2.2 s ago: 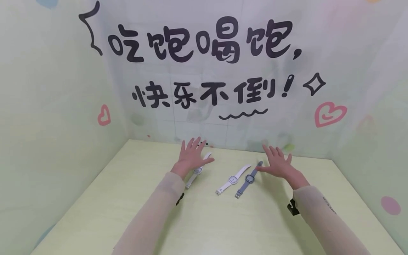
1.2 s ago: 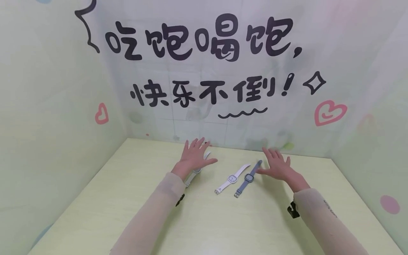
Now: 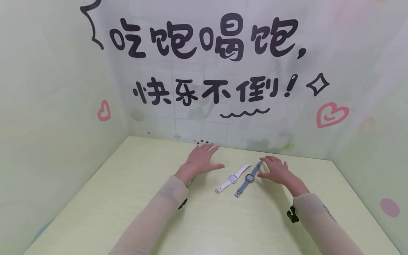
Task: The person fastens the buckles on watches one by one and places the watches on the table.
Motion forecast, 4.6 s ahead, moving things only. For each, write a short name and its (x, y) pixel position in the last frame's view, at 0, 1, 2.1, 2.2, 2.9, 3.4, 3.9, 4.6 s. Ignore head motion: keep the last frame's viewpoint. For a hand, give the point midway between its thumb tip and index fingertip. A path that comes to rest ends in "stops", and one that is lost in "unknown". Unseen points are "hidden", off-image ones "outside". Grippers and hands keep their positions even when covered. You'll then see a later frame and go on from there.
blue-gray wristwatch: (250, 178) (250, 178) (249, 179) (249, 179) (249, 179) (250, 180) (250, 183) (250, 186)
left hand: (215, 156) (223, 163) (235, 179) (237, 181) (241, 193) (239, 195) (234, 193) (233, 191)
right hand: (253, 167) (252, 169) (248, 172) (248, 173) (248, 175) (247, 176) (249, 181) (250, 184)

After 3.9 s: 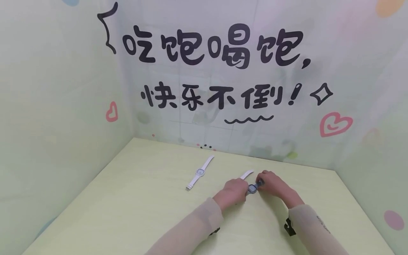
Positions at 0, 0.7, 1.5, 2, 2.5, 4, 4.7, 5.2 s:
blue-gray wristwatch: (252, 188) (253, 191) (253, 191) (255, 191) (255, 189) (257, 180) (256, 179) (253, 179)
left hand: (237, 197) (236, 196) (236, 198) (238, 194) (237, 192) (239, 183) stops
right hand: (252, 186) (252, 189) (254, 189) (255, 189) (256, 188) (255, 173) (258, 169) (254, 169)

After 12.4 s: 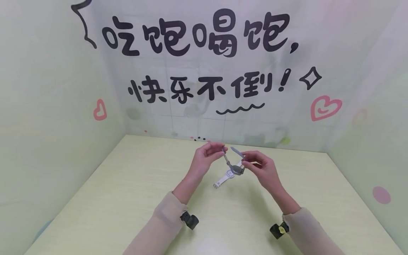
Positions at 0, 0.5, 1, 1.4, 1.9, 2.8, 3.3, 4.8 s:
left hand: (218, 149) (221, 150) (221, 152) (222, 153) (226, 155) (227, 157) (227, 155) (231, 158)

